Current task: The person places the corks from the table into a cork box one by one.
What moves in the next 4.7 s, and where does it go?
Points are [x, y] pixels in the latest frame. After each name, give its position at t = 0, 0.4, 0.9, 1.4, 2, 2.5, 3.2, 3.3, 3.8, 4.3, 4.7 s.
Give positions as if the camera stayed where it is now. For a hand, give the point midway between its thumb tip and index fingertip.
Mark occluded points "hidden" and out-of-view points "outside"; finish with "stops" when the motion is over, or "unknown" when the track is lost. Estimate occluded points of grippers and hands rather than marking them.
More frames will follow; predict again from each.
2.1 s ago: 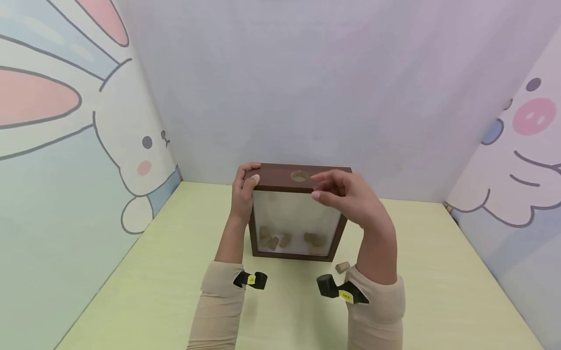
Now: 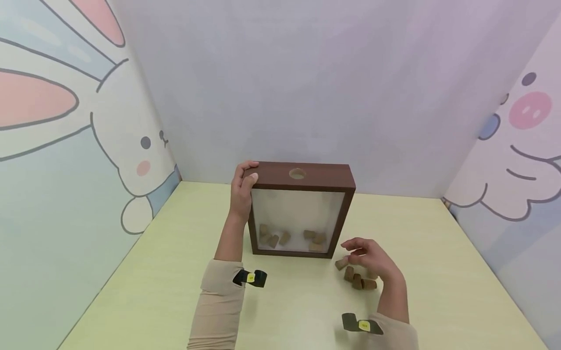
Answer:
tan cork: [342, 262] [342, 262] [341, 263] [341, 257] [338, 238] [320, 221] [310, 188] [312, 184] [312, 164] [306, 162] [303, 166]
right hand: [348, 257] [339, 264] [343, 270] [345, 262] [340, 245] [323, 227] [314, 193] [315, 188] [314, 164] [307, 161] [304, 166]

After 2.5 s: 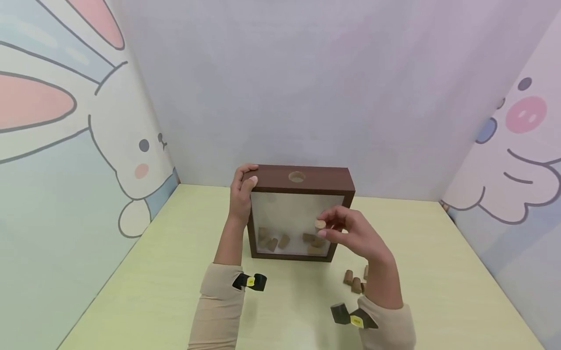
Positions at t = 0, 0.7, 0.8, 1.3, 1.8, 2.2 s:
tan cork: [320, 226] [311, 193] [312, 189] [311, 168] [305, 166] [303, 170]
right hand: [322, 231] [314, 197] [315, 192] [314, 168] [306, 164] [304, 169]

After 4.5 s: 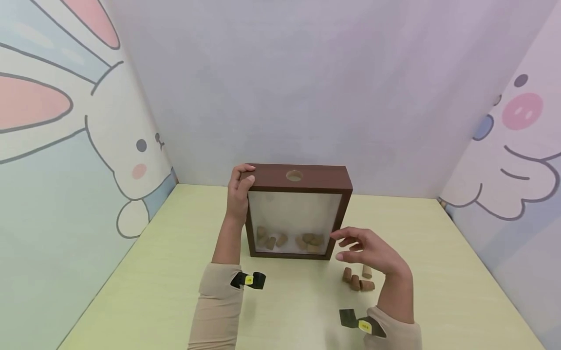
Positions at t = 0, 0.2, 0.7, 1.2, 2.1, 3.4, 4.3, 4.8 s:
pale beige cork: [367, 271] [367, 271] [367, 271] [367, 271] [368, 270] [353, 244] [356, 222] [362, 206]
right hand: [337, 250] [342, 253] [356, 262] [369, 264] [371, 272] [355, 247] [357, 226] [364, 211]

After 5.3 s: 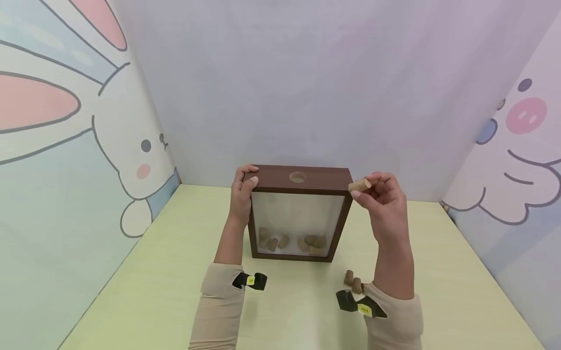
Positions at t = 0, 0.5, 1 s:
pale beige cork: [359, 186] [344, 164] [304, 165]
right hand: [364, 188] [347, 165] [307, 164]

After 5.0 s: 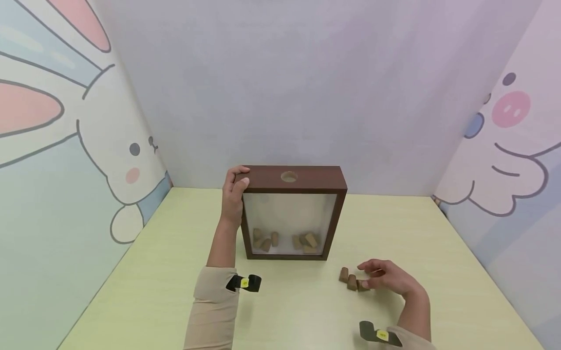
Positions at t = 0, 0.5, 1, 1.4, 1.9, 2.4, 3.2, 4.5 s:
brown cork: [364, 285] [364, 284] [363, 279] [356, 254] [356, 229] [355, 218] [336, 181] [289, 169]
right hand: [363, 281] [367, 289] [367, 283] [359, 259] [358, 232] [358, 221] [342, 183] [289, 164]

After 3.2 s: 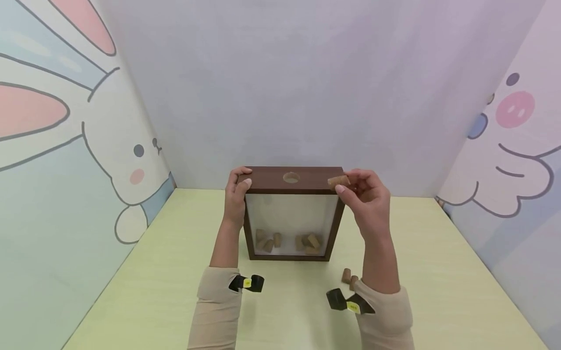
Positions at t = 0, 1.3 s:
brown cork: [338, 182] [291, 170]
right hand: [345, 184] [291, 165]

